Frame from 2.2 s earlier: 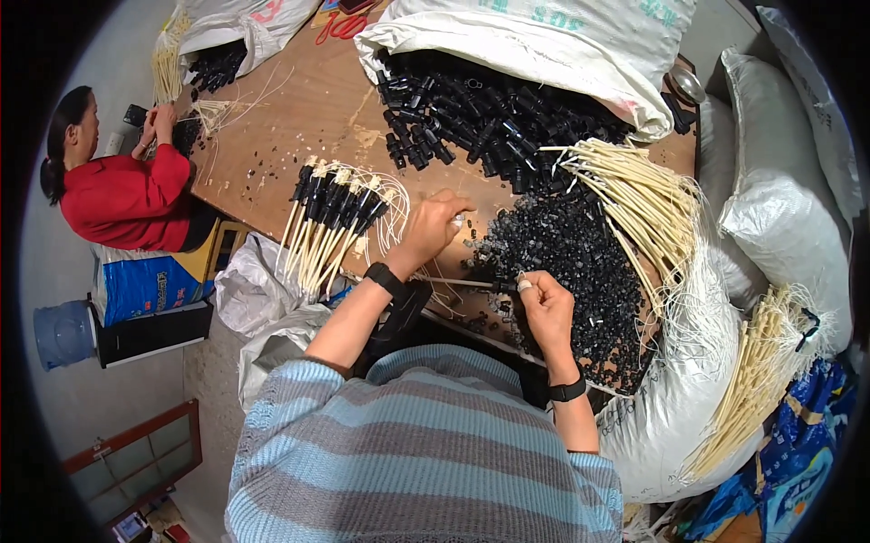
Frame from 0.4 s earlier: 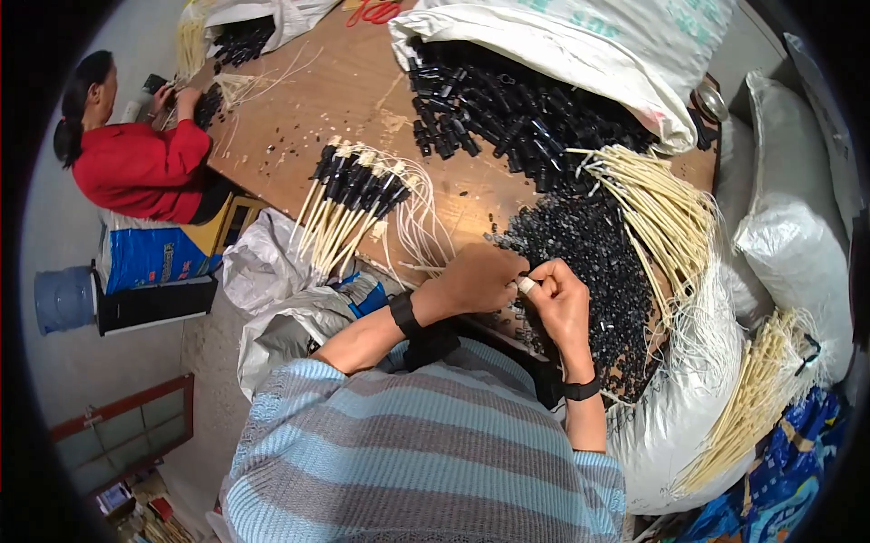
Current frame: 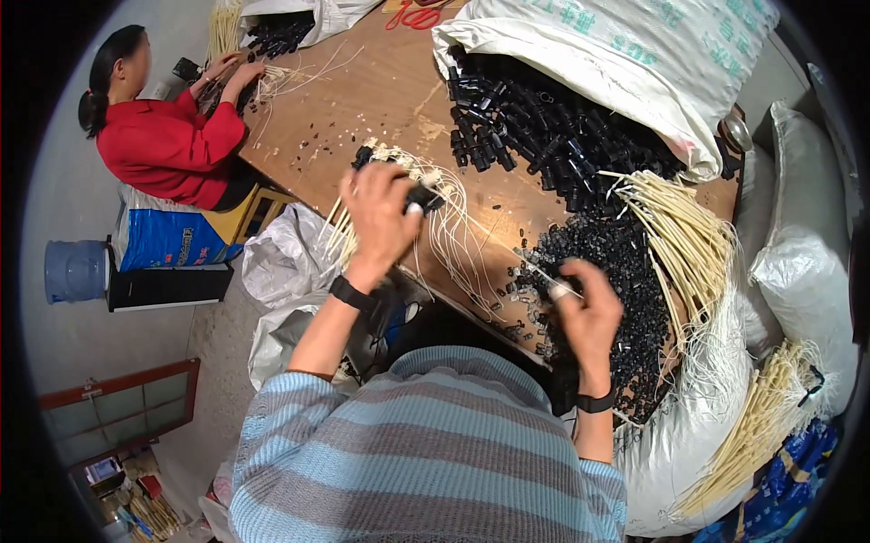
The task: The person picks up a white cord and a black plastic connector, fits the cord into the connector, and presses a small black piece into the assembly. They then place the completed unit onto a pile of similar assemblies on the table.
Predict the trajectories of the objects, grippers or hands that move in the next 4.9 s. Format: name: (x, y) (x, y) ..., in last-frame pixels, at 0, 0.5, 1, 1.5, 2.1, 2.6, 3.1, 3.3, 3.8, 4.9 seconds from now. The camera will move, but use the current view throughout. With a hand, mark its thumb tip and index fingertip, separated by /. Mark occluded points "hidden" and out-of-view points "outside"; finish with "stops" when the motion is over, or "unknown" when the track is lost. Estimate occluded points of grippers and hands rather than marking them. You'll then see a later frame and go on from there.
cream rod with white cord: hidden (652, 268) (649, 273) (575, 269) (559, 286) (525, 225) (550, 264) (549, 269) (568, 272) hidden
black plastic connector: hidden hidden (504, 186) (532, 232) (565, 283) (509, 230) (538, 265) (537, 272) (546, 273) (545, 295)
left hand: (410, 204)/(411, 183) (500, 166)/(510, 156) (497, 191)/(510, 178) (529, 238)/(537, 228) (557, 296)/(584, 296) (512, 242)/(517, 235) (523, 273)/(546, 257) (517, 273)/(542, 260) (536, 285)/(557, 270) (532, 289)/(554, 282)
right hand: (555, 287)/(573, 260) (661, 291)/(666, 285) (657, 301)/(663, 303) (592, 294)/(593, 281) (582, 293)/(592, 265) (636, 301)/(630, 298) (558, 293)/(559, 287) (564, 291)/(564, 283) (553, 298)/(553, 291) (554, 299)/(557, 287)

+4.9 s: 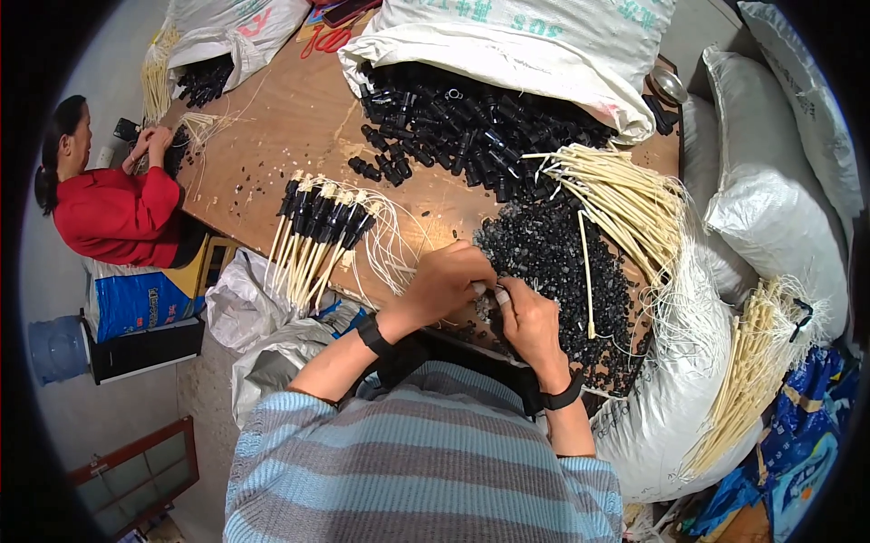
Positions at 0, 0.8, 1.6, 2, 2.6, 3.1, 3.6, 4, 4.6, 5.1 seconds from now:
cream rod with white cord: hidden (473, 290) (493, 279) (492, 281) (437, 248) (419, 284) (327, 273) hidden hidden hidden
black plastic connector: (489, 291) (498, 292) (502, 282) (492, 280) (492, 282) (493, 298) (325, 216) hidden hidden hidden
cream rod with white cord: (587, 273) (587, 273) (587, 273) (587, 273) (587, 273) (587, 273) (587, 273) (581, 256) (521, 256) (525, 266)
black plastic connector: hidden hidden hidden hidden hidden hidden hidden (401, 170) (462, 228) (464, 248)
left hand: (475, 288)/(494, 276) (459, 254)/(470, 246) (490, 280)/(501, 270) (484, 277)/(492, 270) (490, 279)/(505, 267) (484, 302)/(497, 286) (316, 222)/(313, 206) (389, 180)/(391, 169) (462, 234)/(473, 221) (480, 267)/(510, 268)
right hand: (500, 293)/(500, 280) (513, 288)/(510, 290) (508, 286)/(509, 280) (503, 290)/(506, 282) (507, 295)/(502, 286) (510, 296)/(515, 288) (474, 287)/(475, 266) (587, 262)/(597, 261) (542, 280)/(538, 265) (557, 290)/(562, 263)

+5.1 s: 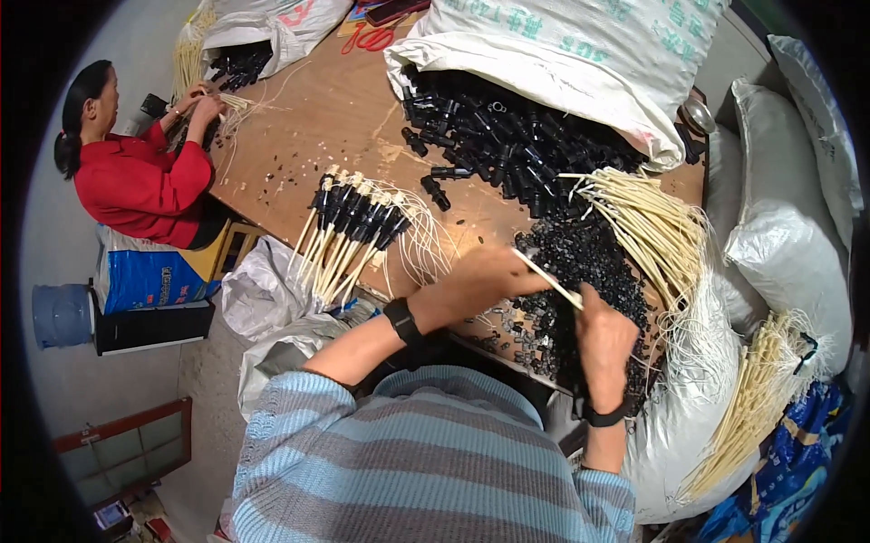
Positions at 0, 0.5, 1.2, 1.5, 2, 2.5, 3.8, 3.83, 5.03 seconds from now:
cream rod with white cord: (552, 281) (532, 298) (491, 238) (527, 259) (528, 286) (529, 300) (546, 301) (546, 301) (536, 299)
black plastic connector: (494, 258) (494, 279) (469, 248) (499, 271) (508, 288) (506, 289) (525, 294) (522, 294) (515, 299)
left hand: (508, 278)/(537, 281) (486, 277)/(510, 270) (466, 257)/(474, 247) (497, 287)/(506, 274) (490, 291)/(513, 278) (498, 292)/(520, 281) (511, 297)/(526, 282) (510, 296)/(525, 281) (500, 305)/(512, 298)
right hand: (579, 307)/(586, 280) (552, 317)/(552, 307) (590, 309)/(592, 306) (516, 310)/(522, 300) (529, 301)/(526, 295) (520, 303)/(522, 297) (530, 297)/(526, 293) (529, 296)/(527, 292) (529, 315)/(523, 293)

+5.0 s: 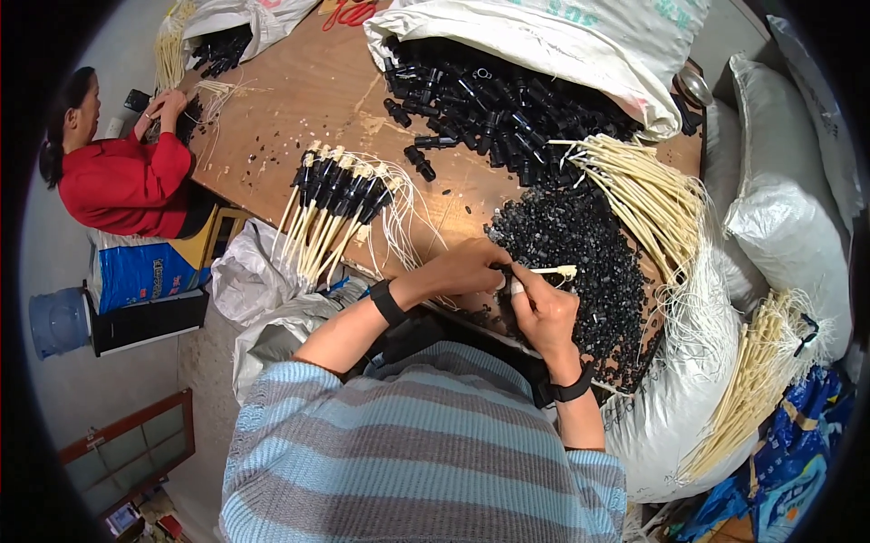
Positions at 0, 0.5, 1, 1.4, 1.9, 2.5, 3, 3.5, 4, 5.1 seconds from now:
cream rod with white cord: (527, 271) (415, 272) (336, 224) hidden hidden hidden hidden hidden hidden hidden
black plastic connector: (506, 271) (490, 274) (374, 193) hidden hidden hidden hidden hidden hidden hidden
cream rod with white cord: hidden hidden hidden (628, 229) (545, 234) (505, 253) (480, 215) (459, 248) (434, 254) hidden
black plastic connector: (420, 164) (420, 164) (420, 164) (430, 176) (461, 204) (490, 260) (466, 225) (483, 251) (490, 261) (489, 279)
cream rod with white cord: hidden hidden hidden hidden (581, 211) (594, 224) stops
left hand: (490, 278)/(503, 271) (481, 282)/(491, 264) (361, 189)/(358, 157) (439, 188)/(437, 172) (457, 217)/(471, 197) (483, 269)/(488, 253) (475, 246)/(480, 238) (464, 259)/(487, 240) (473, 270)/(495, 255) (480, 272)/(490, 262)
right hand: (521, 288)/(514, 266) (495, 272)/(507, 268) (509, 264)/(518, 240) (640, 246)/(647, 241) (571, 271)/(572, 263) (530, 276)/(538, 279) (506, 274)/(514, 269) (514, 270)/(513, 263) (510, 270)/(506, 263) (497, 284)/(498, 268)

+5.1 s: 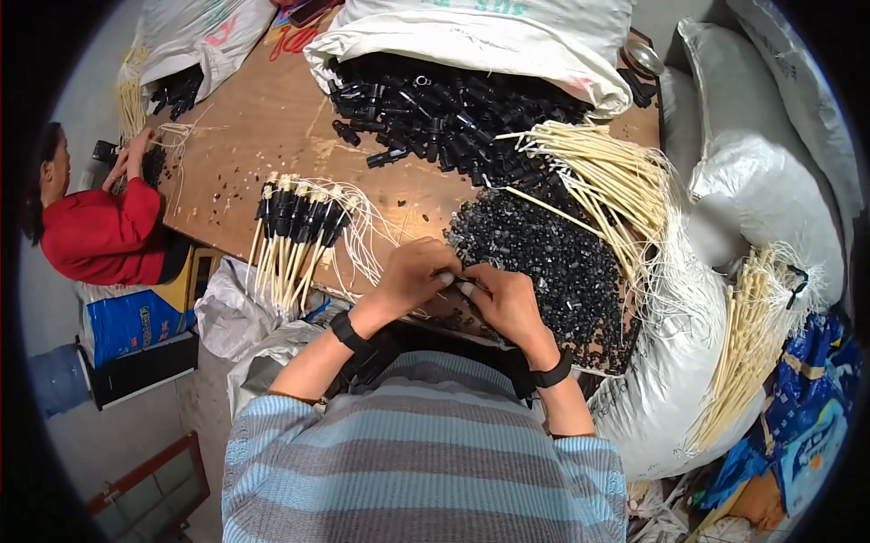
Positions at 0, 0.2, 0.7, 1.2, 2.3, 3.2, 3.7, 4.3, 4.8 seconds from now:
cream rod with white cord: hidden hidden hidden hidden (438, 283) (414, 272) (411, 268) (393, 273) (312, 249)
black plastic connector: (457, 281) (463, 280) (447, 274) (465, 282) (469, 284) (460, 266) (465, 268) (467, 280) (330, 211)
left hand: (448, 275)/(456, 265) (452, 275)/(461, 266) (446, 279)/(461, 257) (454, 277)/(463, 263) (415, 245)/(421, 234) (464, 268)/(473, 256) (459, 265)/(466, 248) (454, 287)/(471, 266) (332, 220)/(321, 182)
right hand: (467, 285)/(465, 269) (472, 285)/(471, 270) (464, 283)/(468, 277) (474, 284)/(469, 275) (485, 276)/(482, 272) (478, 267)/(476, 266) (480, 272)/(476, 265) (475, 283)/(483, 272) (482, 266)/(484, 246)

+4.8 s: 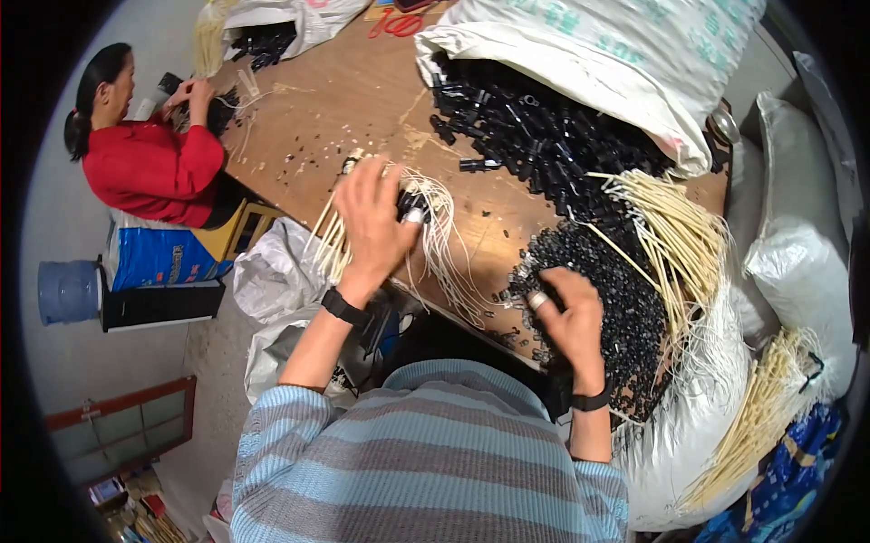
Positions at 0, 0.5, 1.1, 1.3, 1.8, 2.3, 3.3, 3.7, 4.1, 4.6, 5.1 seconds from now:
cream rod with white cord: (625, 258) (619, 252) (578, 264) (561, 289) (504, 226) (537, 267) hidden hidden hidden (496, 325) (495, 314)
black plastic connector: hidden (540, 194) (522, 218) (533, 267) (489, 229) (527, 272) (534, 297) (518, 306) (515, 301) (527, 319) (530, 312)
left hand: (411, 214)/(410, 174) (520, 197)/(545, 187) (527, 230)/(543, 220) (525, 256)/(548, 255) (503, 252)/(503, 245) (514, 279)/(533, 263) (518, 287)/(532, 285) (502, 310)/(529, 290) (504, 316)/(530, 287) (509, 291)/(525, 290) (474, 237)/(486, 232)
right hand: (546, 293)/(553, 275) (642, 277)/(645, 273) (599, 304)/(601, 289) (581, 315)/(584, 299) (616, 307)/(619, 311) (558, 298)/(557, 288) (544, 302)/(546, 296) (540, 303)/(538, 299) (534, 312)/(535, 304) (541, 316)/(538, 308) (545, 303)/(541, 305)

